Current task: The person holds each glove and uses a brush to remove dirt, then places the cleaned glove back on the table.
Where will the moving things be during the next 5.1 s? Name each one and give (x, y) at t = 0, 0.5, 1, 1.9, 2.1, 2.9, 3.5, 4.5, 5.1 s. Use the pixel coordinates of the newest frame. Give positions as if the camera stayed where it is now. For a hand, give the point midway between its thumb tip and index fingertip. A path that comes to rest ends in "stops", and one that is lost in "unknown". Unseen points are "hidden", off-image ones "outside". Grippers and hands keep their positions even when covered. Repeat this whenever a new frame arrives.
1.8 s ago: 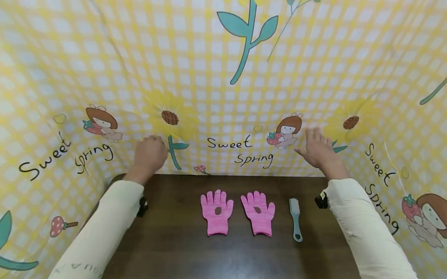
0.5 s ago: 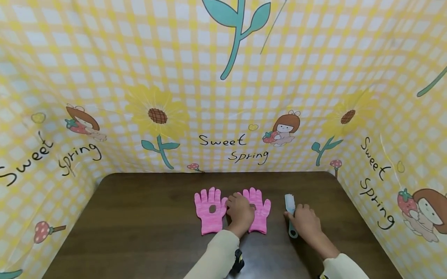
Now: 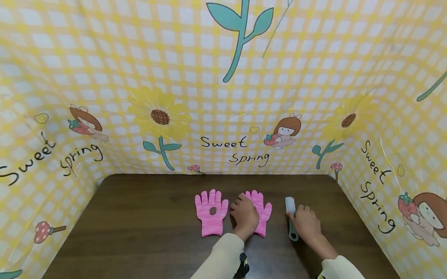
pink knit glove: (260, 212) (261, 212) (260, 213) (250, 200) (249, 199) (256, 204) stops
light blue scrub brush: (291, 216) (292, 216) (294, 218) (290, 207) (282, 202) (265, 202) (272, 201) stops
right hand: (285, 213) (284, 215) (284, 217) (281, 205) (272, 201) (259, 205) (266, 206) stops

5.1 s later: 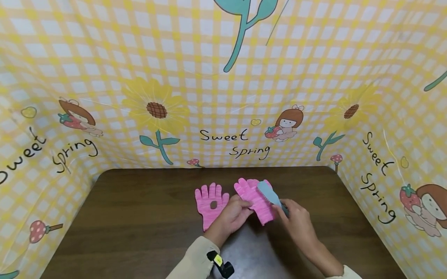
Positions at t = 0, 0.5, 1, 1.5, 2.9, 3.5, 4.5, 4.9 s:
light blue scrub brush: (273, 198) (278, 198) (292, 203) (269, 201) (284, 195) (271, 197) (283, 192) (273, 200)
right hand: (269, 203) (272, 204) (285, 206) (265, 208) (276, 202) (266, 205) (275, 200) (267, 208)

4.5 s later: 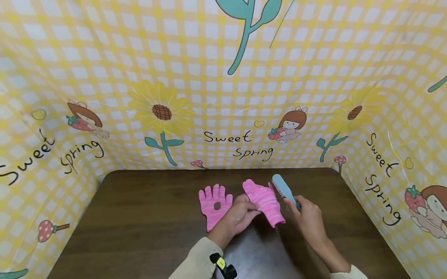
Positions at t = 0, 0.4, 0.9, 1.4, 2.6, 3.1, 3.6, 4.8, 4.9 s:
light blue scrub brush: (287, 193) (277, 201) (283, 197) (282, 194) (286, 196) (273, 203) (279, 198) stops
right hand: (278, 201) (271, 209) (277, 205) (275, 203) (279, 203) (269, 210) stops

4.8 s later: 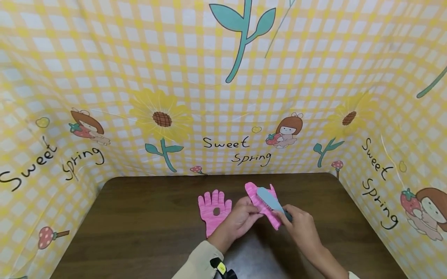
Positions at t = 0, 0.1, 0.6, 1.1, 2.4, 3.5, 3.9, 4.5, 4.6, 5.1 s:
light blue scrub brush: (275, 204) (276, 204) (283, 202) (286, 197) (288, 200) (280, 203) (287, 199) (274, 205) (277, 204) (282, 202)
left hand: (254, 200) (253, 201) (255, 204) (253, 203) (247, 208) (253, 204) stops
right hand: (269, 213) (269, 212) (275, 211) (276, 206) (278, 207) (273, 212) (278, 207) (269, 214) (271, 212) (275, 210)

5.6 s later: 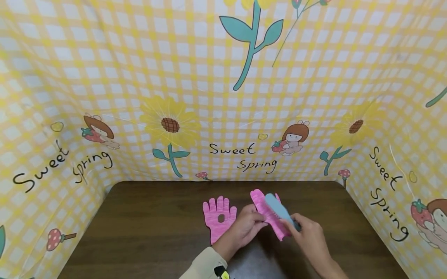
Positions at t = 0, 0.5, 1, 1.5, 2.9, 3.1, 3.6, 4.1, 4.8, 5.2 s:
light blue scrub brush: (282, 212) (284, 211) (292, 208) (278, 216) (290, 208) (284, 210) (283, 212) (287, 210) (288, 210) (291, 209)

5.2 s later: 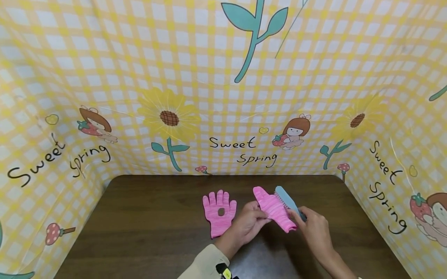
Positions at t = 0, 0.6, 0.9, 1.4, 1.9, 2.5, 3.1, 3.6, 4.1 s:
light blue scrub brush: (291, 203) (293, 203) (295, 202) (285, 204) (288, 201) (278, 207) (285, 204) (288, 204) (288, 198)
right hand: (283, 213) (286, 212) (287, 213) (278, 213) (281, 212) (274, 216) (278, 214) (281, 213) (276, 212)

